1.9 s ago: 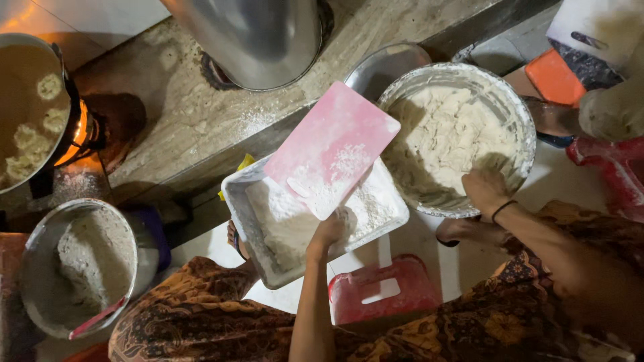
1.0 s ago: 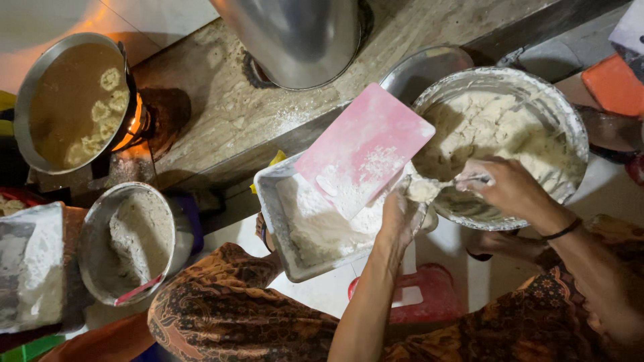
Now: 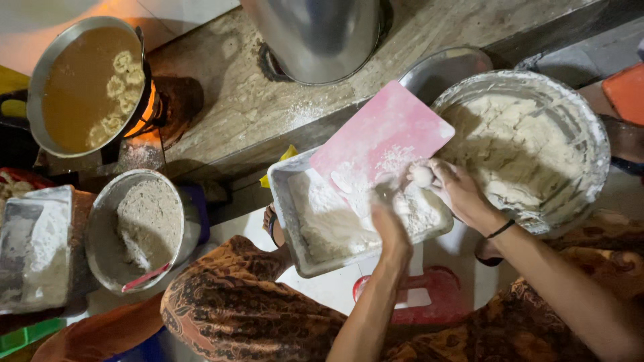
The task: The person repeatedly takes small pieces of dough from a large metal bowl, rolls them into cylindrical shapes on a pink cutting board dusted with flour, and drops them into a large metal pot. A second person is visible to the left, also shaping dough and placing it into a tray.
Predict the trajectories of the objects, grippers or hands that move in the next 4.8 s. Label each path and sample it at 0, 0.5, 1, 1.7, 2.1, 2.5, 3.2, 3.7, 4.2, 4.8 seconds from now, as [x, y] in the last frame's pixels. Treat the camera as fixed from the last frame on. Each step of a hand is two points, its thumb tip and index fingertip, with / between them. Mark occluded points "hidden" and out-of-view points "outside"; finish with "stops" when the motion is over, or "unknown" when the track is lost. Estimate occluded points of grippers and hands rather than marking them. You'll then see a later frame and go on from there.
pink cutting board: [382, 148] [415, 147] [413, 147] [413, 168] [404, 167] [279, 27] [378, 151] [384, 151] stops
metal spoon: [511, 198] [511, 198] hidden hidden hidden hidden hidden hidden [486, 193] [467, 198]
small dough piece: [421, 175] [421, 170] [423, 164] [428, 187] [424, 150] outside hidden hidden hidden hidden
small dough piece: hidden hidden hidden hidden hidden hidden hidden hidden [459, 191] [427, 200]
left hand: [371, 194]/[379, 186] [345, 185]/[350, 179] [333, 196]/[335, 182] [327, 186]/[333, 177] [344, 202]/[349, 194] [281, 100]/[280, 90] [328, 188]/[335, 180] [385, 236]/[378, 230] [402, 219]/[397, 210] [401, 187]/[420, 191]
right hand: [436, 168]/[435, 167] [392, 217]/[386, 193] [413, 191]/[422, 156] [425, 212]/[421, 173] [423, 201]/[439, 149] [432, 185]/[434, 171] [504, 221]/[504, 228] [544, 208]/[547, 218] [499, 203]/[501, 188] [499, 204]/[492, 202]

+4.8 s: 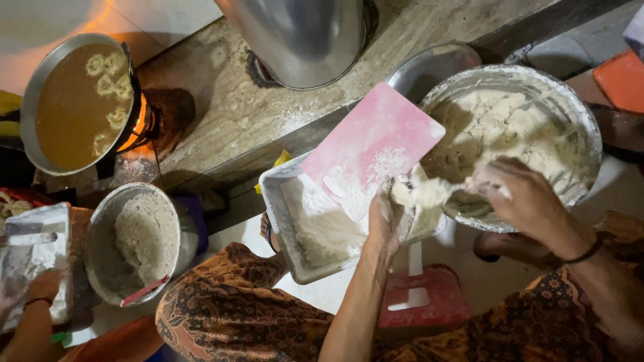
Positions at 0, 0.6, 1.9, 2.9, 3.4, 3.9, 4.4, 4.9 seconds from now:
pink cutting board: [373, 150] [373, 150] [403, 143] [414, 149] [394, 154] [393, 156] [256, 14] [345, 144]
metal spoon: [455, 188] hidden [492, 193] [492, 193] hidden hidden hidden hidden
small dough piece: [418, 192] [377, 201] hidden hidden [412, 162] [404, 137] outside hidden
left hand: [391, 182]/[410, 184] [359, 195]/[368, 202] [332, 187]/[338, 176] [332, 184]/[339, 174] [305, 185]/[313, 178] [338, 202]/[341, 190] [257, 79]/[260, 76] [311, 190]/[320, 188]
right hand: [488, 192]/[482, 191] [464, 198]/[477, 209] [388, 200]/[383, 175] [385, 221]/[395, 172] [412, 206]/[411, 158] [411, 183]/[420, 133] [432, 167]/[438, 172] [489, 209]/[493, 216]

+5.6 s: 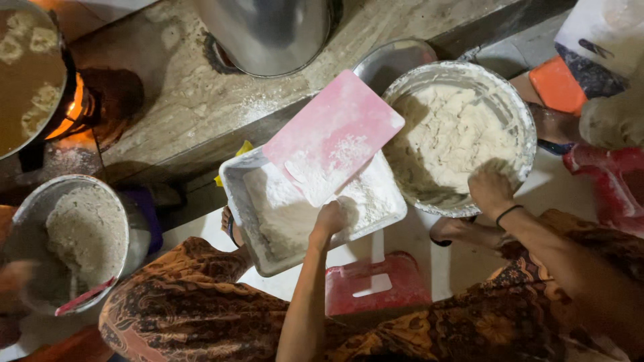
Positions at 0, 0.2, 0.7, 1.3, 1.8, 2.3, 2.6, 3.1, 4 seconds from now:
pink cutting board: [334, 138] [334, 138] [334, 138] [334, 138] [334, 138] [344, 140] [357, 149] [368, 141] [362, 158]
metal spoon: hidden hidden [413, 181] [436, 154] [456, 182] [456, 182] [456, 182] [456, 182] hidden
small dough piece: hidden hidden [388, 184] [357, 167] [389, 182] [374, 155] [369, 159] [370, 165] [370, 179]
left hand: [353, 217]/[345, 219] [355, 213]/[350, 213] [373, 181]/[378, 183] [349, 173]/[355, 165] [341, 185]/[349, 184] [292, 173]/[297, 167] [289, 192]/[301, 183] [296, 187]/[298, 175] [268, 183]/[285, 175]
right hand: [478, 191]/[481, 200] [472, 194]/[475, 202] [434, 189]/[428, 172] [465, 169]/[457, 163] [397, 191]/[399, 187] [378, 157]/[375, 149] [353, 200]/[346, 185] [349, 210]/[342, 171] [376, 208]/[370, 163]

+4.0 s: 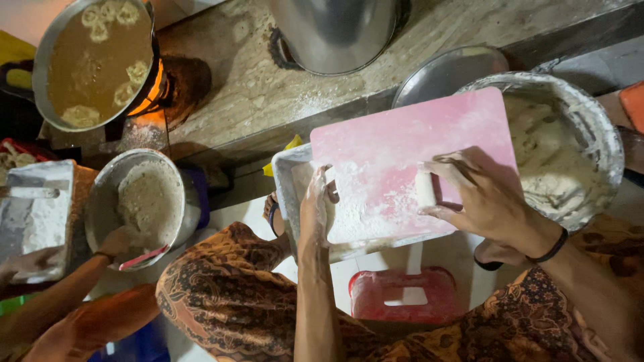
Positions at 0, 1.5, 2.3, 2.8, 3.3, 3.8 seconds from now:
pink cutting board: [417, 166] [385, 132] [341, 121] [379, 143] stops
metal spoon: hidden hidden hidden hidden [511, 211] [471, 192]
small dough piece: [426, 188] [417, 99] hidden hidden hidden hidden
small dough piece: hidden hidden hidden hidden [486, 211] [440, 195]
left hand: [319, 178]/[334, 172] [328, 185]/[332, 175] [313, 172]/[319, 175] [366, 203]/[364, 207] [395, 222]/[396, 225] [428, 190]/[435, 200]
right hand: [427, 219]/[428, 172] [462, 178]/[475, 118] [511, 218]/[506, 230] [524, 208]/[523, 214] [533, 213]/[540, 218] [497, 199]/[488, 186]

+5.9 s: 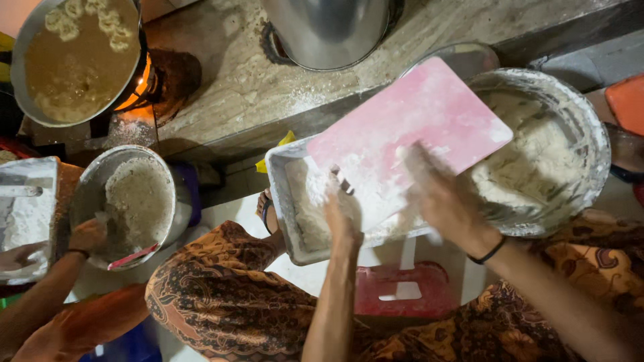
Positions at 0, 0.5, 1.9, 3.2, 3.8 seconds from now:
pink cutting board: [408, 141] [420, 144] outside [364, 144] [380, 138]
small dough piece: [404, 154] [413, 152] outside hidden hidden
left hand: [331, 186]/[336, 176] [336, 177]/[340, 168] [280, 70]/[245, 81] [342, 195]/[336, 192] [345, 177]/[321, 170]
right hand: [408, 199]/[405, 172] [400, 206]/[409, 168] [496, 170]/[501, 174] [471, 231]/[460, 238] [470, 169]/[476, 175]

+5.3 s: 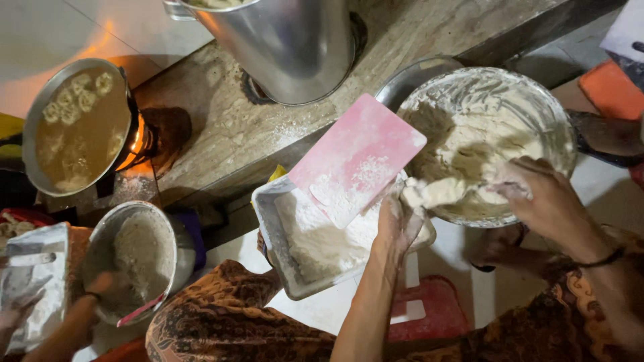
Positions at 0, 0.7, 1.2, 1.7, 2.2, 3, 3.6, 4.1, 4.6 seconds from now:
pink cutting board: [357, 160] [357, 160] [357, 160] [358, 156] [378, 155] [390, 160] [394, 173] [269, 34] [326, 138]
small dough piece: [428, 193] [364, 196] [393, 189] [400, 163] hidden hidden [402, 178] outside hidden
left hand: [407, 187]/[412, 187] [350, 193]/[357, 195] [336, 204]/[348, 197] [319, 181]/[325, 182] [314, 198]/[324, 189] [315, 194]/[326, 188] [314, 201]/[323, 191] [257, 101]/[265, 97] [308, 193]/[311, 194]
right hand: [500, 195]/[500, 183] [424, 202]/[439, 211] [400, 196]/[397, 187] [406, 154]/[405, 151] [378, 218]/[364, 192] [373, 217]/[380, 174] [395, 224]/[403, 172] [427, 177]/[435, 186] [482, 209]/[477, 216]

